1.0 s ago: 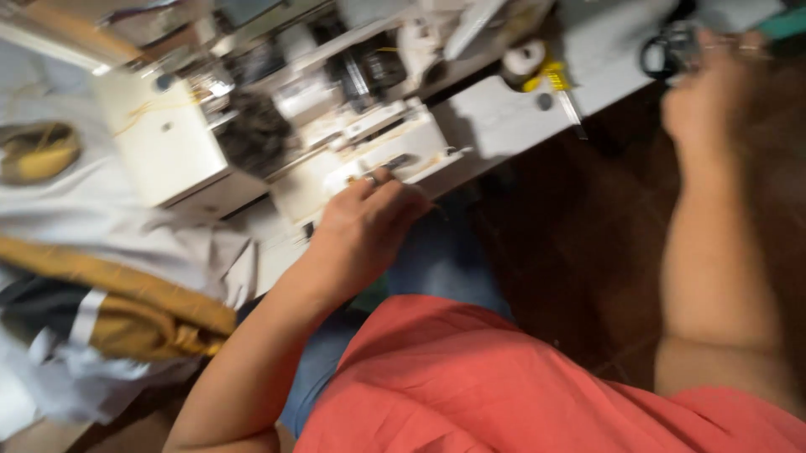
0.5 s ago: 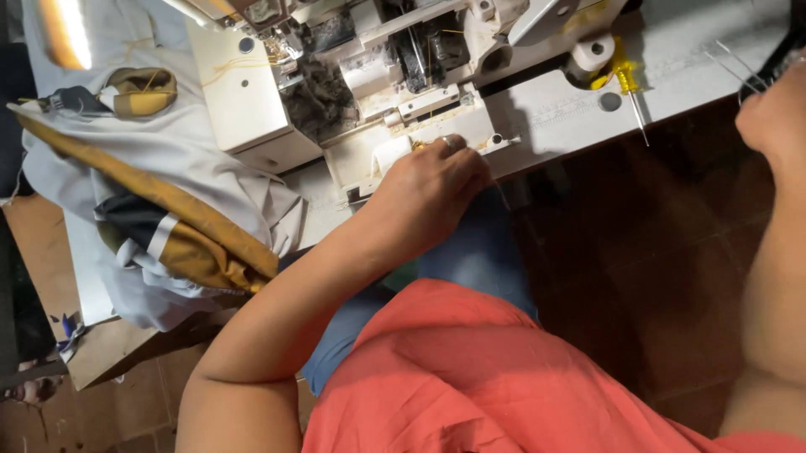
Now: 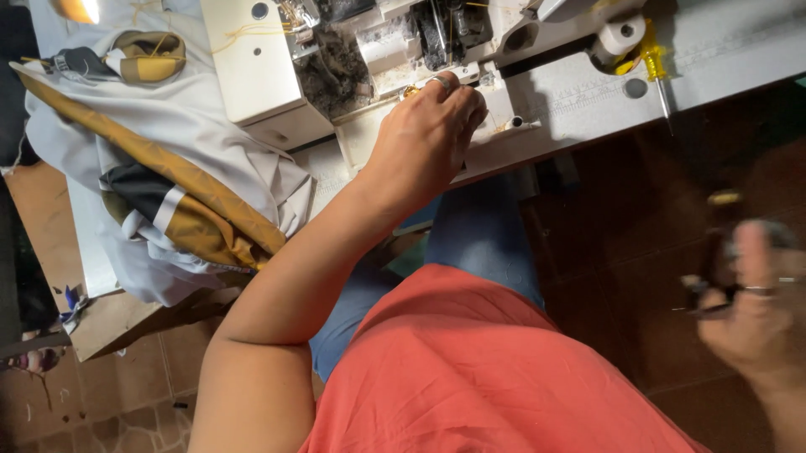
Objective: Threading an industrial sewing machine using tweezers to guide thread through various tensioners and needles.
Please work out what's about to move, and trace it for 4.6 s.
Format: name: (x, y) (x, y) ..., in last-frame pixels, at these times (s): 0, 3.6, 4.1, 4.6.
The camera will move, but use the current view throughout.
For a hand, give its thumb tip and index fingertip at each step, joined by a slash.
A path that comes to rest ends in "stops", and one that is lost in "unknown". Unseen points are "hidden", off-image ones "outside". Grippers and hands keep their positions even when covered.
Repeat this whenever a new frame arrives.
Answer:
large black-handled scissors: (722, 220) (799, 36) stops
thin sewing thread: hidden (382, 246) (388, 222) (368, 229)
left hand: (476, 114)/(473, 118) (313, 193)/(317, 189) (323, 181)/(324, 177) (430, 98)/(411, 92)

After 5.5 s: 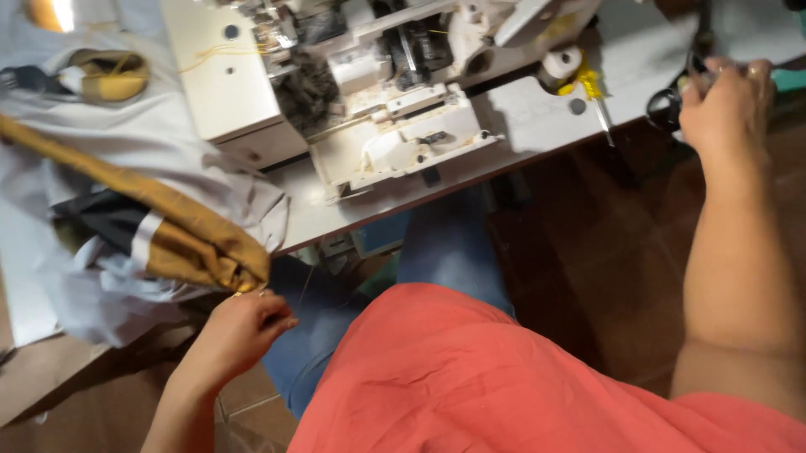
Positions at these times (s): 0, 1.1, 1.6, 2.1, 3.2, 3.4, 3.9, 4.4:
large black-handled scissors: (694, 65) (534, 216) (454, 200) (759, 138) (624, 62) stops
curved metal tweezers: (740, 66) (669, 253) (558, 241) hidden hidden (531, 93) (502, 97) (513, 81)
thin sewing thread: (306, 282) hidden (390, 112) hidden hidden hidden hidden hidden
left hand: (296, 316)/(290, 318) (391, 118)/(389, 128) (394, 114)/(390, 132) (328, 122)/(326, 118) (392, 96)/(390, 95) (389, 100)/(393, 86) (363, 118)/(387, 93) (424, 77)/(425, 79)
right hand: (701, 82)/(718, 67) (627, 281)/(572, 222) (542, 251)/(483, 214) (777, 200)/(773, 161) (647, 71)/(665, 62) (550, 121)/(552, 102) (531, 108)/(518, 84) (535, 93)/(526, 77)

